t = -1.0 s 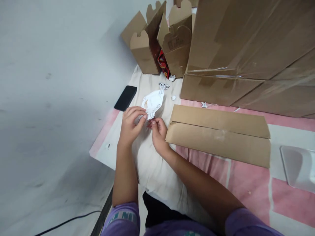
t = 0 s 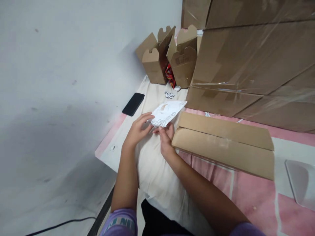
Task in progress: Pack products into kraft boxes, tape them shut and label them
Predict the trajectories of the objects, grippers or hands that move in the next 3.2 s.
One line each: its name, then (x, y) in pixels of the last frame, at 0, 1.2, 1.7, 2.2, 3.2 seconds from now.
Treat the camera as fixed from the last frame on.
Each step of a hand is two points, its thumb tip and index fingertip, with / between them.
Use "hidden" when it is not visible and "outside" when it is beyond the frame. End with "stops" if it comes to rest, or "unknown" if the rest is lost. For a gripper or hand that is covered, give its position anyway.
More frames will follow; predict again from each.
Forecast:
left hand: (153, 125)/(155, 118) (158, 124)/(160, 124) (156, 122)/(157, 124) (153, 120)/(153, 117) (145, 115)/(146, 115)
right hand: (159, 125)/(163, 122) (161, 123)/(158, 124) (159, 123)/(156, 127) (158, 123)/(156, 127) (157, 124)/(160, 128)

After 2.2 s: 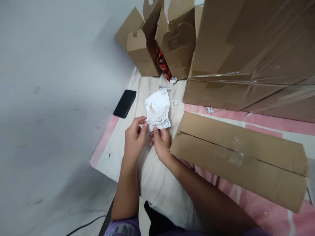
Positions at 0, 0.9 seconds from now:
left hand: (146, 125)/(147, 120) (136, 120)/(138, 119)

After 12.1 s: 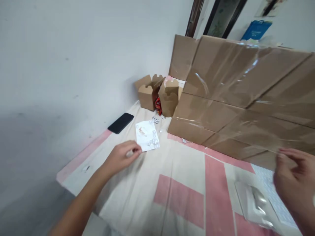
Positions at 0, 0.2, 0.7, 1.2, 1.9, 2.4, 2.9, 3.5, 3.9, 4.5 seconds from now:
yellow snack box: hidden hidden (137, 92) hidden hidden (138, 90) (142, 88) (136, 94) stops
red snack packet: (158, 105) (158, 105) (156, 97) (158, 97) (159, 97) (158, 97) (159, 99) (156, 98) stops
left hand: (141, 151)/(141, 154) (140, 115)/(139, 107) (140, 111)/(141, 103) (141, 95)/(139, 84) (142, 103)/(143, 92) (142, 99)/(141, 91) (144, 99)/(137, 89) (153, 105)/(151, 103) (157, 120)/(156, 117) (160, 126)/(163, 125)
right hand: (281, 156)/(276, 149) (178, 128)/(176, 134) (153, 108)/(153, 102) (149, 112)/(153, 101) (153, 110)/(156, 101) (153, 107)/(158, 98) (158, 100)/(159, 98) (164, 100)/(159, 97) (164, 99)/(159, 97) (161, 98)/(158, 99)

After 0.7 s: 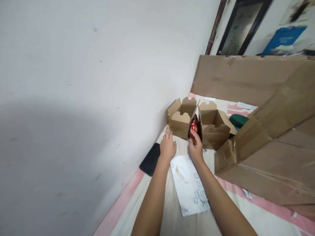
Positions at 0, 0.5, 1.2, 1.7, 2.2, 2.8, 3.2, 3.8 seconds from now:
yellow snack box: (169, 121) hidden hidden (170, 117) (174, 115) (169, 124) stops
left hand: (174, 143)/(173, 132) (173, 124)/(171, 111) (173, 131)/(173, 119) (174, 128)/(171, 118) (175, 127)/(167, 116) (193, 139)/(188, 134) (201, 161)/(198, 154) (208, 171)/(209, 167)
right hand: (190, 140)/(189, 132) (184, 143)/(188, 130) (189, 142)/(192, 130) (189, 138)/(194, 126) (197, 131)/(195, 126) (204, 130)/(198, 127) (206, 130)/(197, 127) (202, 129)/(197, 130)

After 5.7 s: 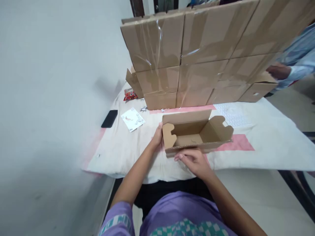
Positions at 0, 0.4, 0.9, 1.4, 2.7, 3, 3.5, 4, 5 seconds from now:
kraft box with tabbed flaps: (194, 134) (191, 137) (201, 141) (199, 143) (188, 142) (188, 139) (182, 142) (184, 138) (184, 139)
yellow snack box: hidden hidden (154, 102) (209, 134) (185, 142) (187, 136) (185, 149) hidden hidden
right hand: (178, 156)/(175, 161) (239, 152)/(235, 147) (235, 154)/(227, 151) (231, 150)/(230, 148) (221, 147)/(226, 138) (219, 145)/(226, 136) (212, 158)/(218, 133) (210, 147)/(216, 128) (212, 143)/(202, 131)

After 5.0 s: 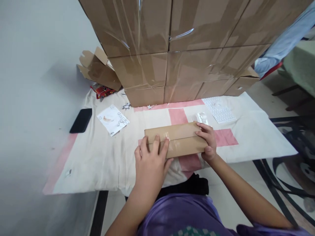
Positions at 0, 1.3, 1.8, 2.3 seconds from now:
kraft box with tabbed flaps: (175, 140) (162, 126) (160, 128) (161, 131)
left hand: (169, 155)/(167, 140) (168, 139)/(167, 123) (169, 142)/(170, 125) (225, 144)/(225, 135)
right hand: (207, 147)/(196, 133) (204, 131)/(210, 119) (210, 124)/(207, 125) unknown

